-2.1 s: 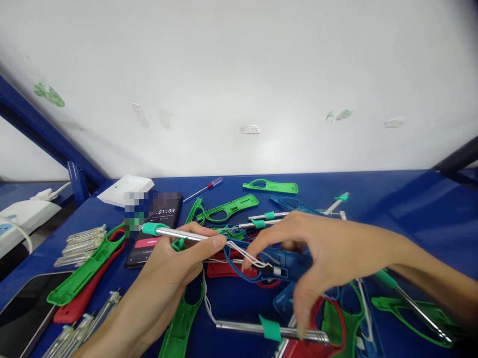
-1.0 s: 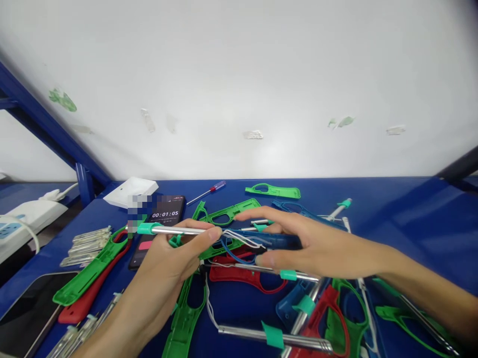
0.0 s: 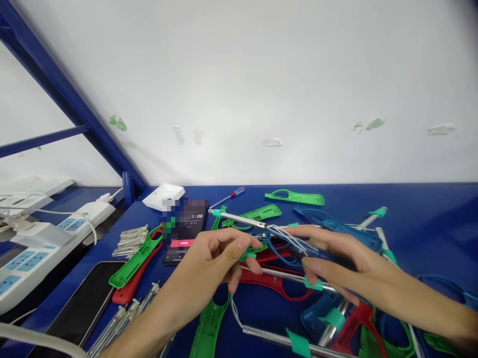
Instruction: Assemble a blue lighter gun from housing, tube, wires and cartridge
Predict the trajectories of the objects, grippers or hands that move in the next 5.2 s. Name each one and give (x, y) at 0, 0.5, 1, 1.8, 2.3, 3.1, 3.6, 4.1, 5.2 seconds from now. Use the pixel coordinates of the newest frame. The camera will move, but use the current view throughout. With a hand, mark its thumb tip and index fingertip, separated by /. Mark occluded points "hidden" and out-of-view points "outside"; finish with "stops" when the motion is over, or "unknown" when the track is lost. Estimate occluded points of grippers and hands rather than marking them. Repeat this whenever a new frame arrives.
blue lighter housing half: (310, 252) (313, 258) (311, 259) (314, 269) (311, 270) (313, 271) (308, 273) (311, 276) (314, 282)
metal tube with green tape and white wires: (238, 219) (236, 221) (238, 221) (235, 230) (235, 236) (235, 239) (236, 239) (235, 241) (233, 251)
small green trigger piece: (246, 255) (268, 260) (256, 252) (275, 265) (279, 268) (284, 272) (286, 272) (286, 275) (290, 286)
left hand: (256, 232)/(264, 251) (274, 253)/(271, 241) (270, 254)/(271, 250) (258, 262)/(290, 277) (253, 261)/(278, 271) (260, 258)/(281, 263) (257, 259)/(278, 262) (244, 260)/(279, 265) (252, 272)/(264, 303)
right hand: (301, 259)/(285, 229) (301, 265)/(281, 231) (297, 264)/(284, 232) (296, 271)/(274, 241) (293, 274)/(269, 242) (297, 279)/(270, 245) (295, 285)/(272, 245) (295, 285)/(272, 245) (299, 300)/(268, 256)

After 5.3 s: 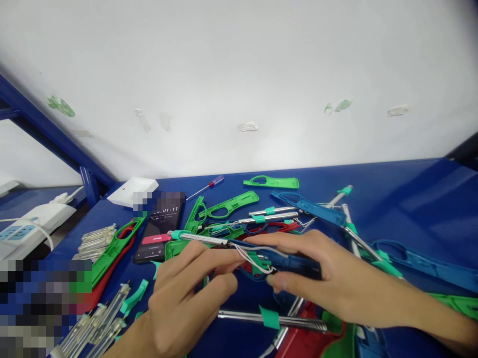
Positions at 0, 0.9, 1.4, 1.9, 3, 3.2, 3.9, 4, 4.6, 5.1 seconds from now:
blue lighter housing half: (282, 261) (284, 254) (280, 256) (284, 260) (286, 261) (286, 264) (290, 267) (291, 268) (287, 263) (290, 267)
metal tube with green tape and white wires: (199, 238) (203, 228) (200, 228) (201, 228) (200, 228) (200, 232) (200, 237) stops
small green trigger piece: (259, 267) (260, 258) (256, 260) (257, 262) (257, 259) (256, 259) (261, 264) stops
left hand: (217, 258)/(230, 290) (249, 261)/(249, 251) (243, 263)/(247, 261) (246, 263)/(245, 258) (242, 267)/(246, 268) (241, 265)/(247, 265) (241, 269)/(251, 259) (238, 267)/(252, 257) (245, 267)/(253, 255) (246, 269)/(252, 263)
right hand: (266, 278)/(241, 238) (262, 267)/(242, 229) (263, 268)/(246, 230) (262, 270)/(237, 232) (261, 274)/(239, 230) (264, 276)/(236, 235) (268, 278)/(241, 232) (266, 279)/(240, 234) (259, 274)/(240, 229) (265, 280)/(239, 236)

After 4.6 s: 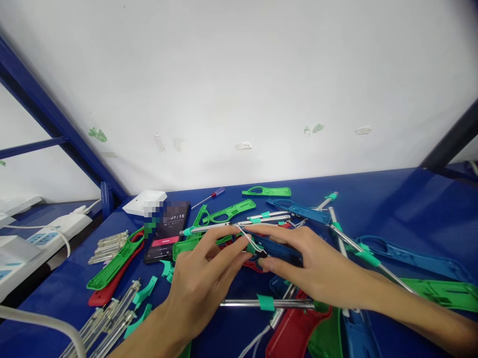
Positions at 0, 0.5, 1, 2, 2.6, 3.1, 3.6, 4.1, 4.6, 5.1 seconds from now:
metal tube with green tape and white wires: (207, 228) (206, 228) (194, 240) (204, 247) (206, 237) (207, 231) (203, 231) (200, 236) (200, 242) (200, 247)
small green trigger piece: (253, 246) (254, 248) (252, 248) (252, 248) (257, 244) (263, 243) (263, 246) (266, 250) (268, 251) (265, 254)
left hand: (242, 251)/(248, 240) (243, 252)/(247, 246) (245, 255)/(246, 259) (248, 252)/(248, 252) (219, 233)/(229, 228) (216, 226)/(223, 226) (218, 229)/(226, 231) (217, 232)/(227, 240) (211, 240)/(231, 246) (236, 245)/(241, 239)
right hand: (254, 257)/(238, 224) (257, 258)/(237, 228) (255, 250)/(237, 232) (254, 253)/(239, 242) (255, 242)/(247, 243) (264, 247)/(253, 246) (263, 250)/(250, 241) (267, 253)/(252, 240) (267, 251)/(253, 243) (267, 265)/(252, 245)

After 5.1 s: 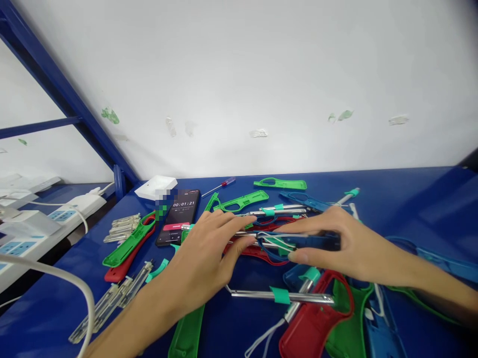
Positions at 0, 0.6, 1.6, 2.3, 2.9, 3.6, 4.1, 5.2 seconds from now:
blue lighter housing half: (302, 241) (302, 237) (295, 235) (291, 232) (295, 237) (295, 238) (295, 231) (295, 233)
small green trigger piece: (282, 246) (278, 241) (274, 240) (269, 237) (273, 240) (270, 237) (271, 232) (276, 235)
left hand: (250, 234)/(255, 228) (244, 233)/(249, 240) (249, 236)/(252, 242) (244, 232)/(249, 238) (248, 234)/(251, 240) (246, 229)/(247, 243) (244, 232)/(249, 212) (242, 228)/(253, 231)
right hand: (285, 258)/(266, 236) (282, 252)/(270, 213) (291, 229)/(283, 231) (293, 237)/(282, 236) (284, 232)/(287, 237) (281, 250)/(280, 232) (280, 245)/(283, 229) (287, 241)/(286, 231)

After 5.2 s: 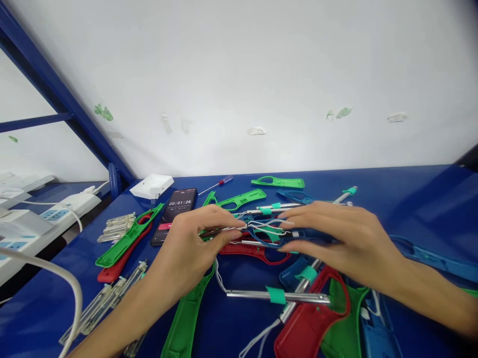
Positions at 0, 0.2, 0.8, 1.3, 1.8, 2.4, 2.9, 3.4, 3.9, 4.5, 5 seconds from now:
blue lighter housing half: (291, 233) (291, 233) (296, 228) (291, 231) (294, 221) (300, 224) (298, 227) (297, 228) (301, 231) (302, 236) (300, 235)
metal tube with green tape and white wires: (206, 236) (208, 236) (205, 233) (205, 239) (204, 239) (212, 245) (213, 247) (213, 248) (219, 243) (222, 246) (223, 245)
small green trigger piece: (272, 235) (273, 235) (275, 232) (272, 241) (271, 234) (278, 235) (281, 237) (281, 239) (284, 236) stops
left hand: (238, 228)/(249, 230) (240, 230)/(251, 226) (235, 224)/(254, 227) (243, 234)/(251, 227) (244, 232)/(246, 236) (255, 240)/(255, 236) (254, 240)/(251, 239) (256, 240)/(253, 243) (258, 232)/(259, 243) (254, 236)/(255, 235) (251, 233)/(260, 222)
right hand: (283, 241)/(282, 230) (283, 243)/(282, 232) (286, 241)/(287, 227) (286, 245)/(284, 238) (281, 246)/(282, 213) (275, 233)/(283, 212) (284, 234)/(284, 220) (284, 237)/(283, 221) (276, 233)/(288, 226) (282, 232)/(296, 236) (281, 230)/(290, 234)

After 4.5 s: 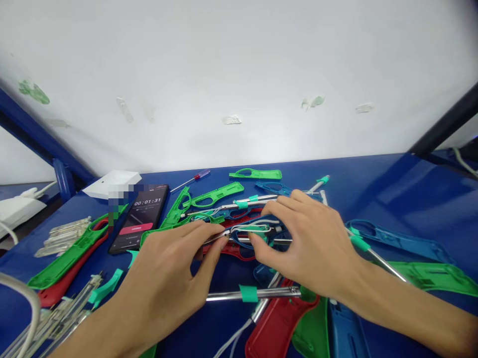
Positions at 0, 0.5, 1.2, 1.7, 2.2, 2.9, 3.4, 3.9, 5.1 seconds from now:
blue lighter housing half: (275, 230) (274, 229) (272, 233) (269, 236) (271, 230) (270, 239) stops
metal tube with green tape and white wires: (187, 250) (187, 249) (186, 251) (182, 255) (177, 255) (175, 260) (179, 261) (177, 262) (174, 260)
small green trigger piece: (256, 231) (255, 229) (254, 232) (251, 235) (249, 237) (249, 241) (255, 243) (257, 242) (249, 247)
left hand: (223, 235)/(227, 234) (220, 232)/(231, 219) (217, 233)/(235, 235) (219, 242)/(227, 245) (216, 240)/(222, 246) (218, 247)/(224, 256) (221, 251)/(231, 251) (219, 252)/(230, 251) (211, 261)/(231, 254)
right hand: (254, 228)/(269, 231) (254, 226)/(264, 228) (253, 228)/(261, 227) (246, 234)/(263, 238) (249, 238)/(252, 225) (253, 240)/(250, 238) (259, 238)/(256, 242) (263, 238)/(256, 242) (258, 244)/(253, 242)

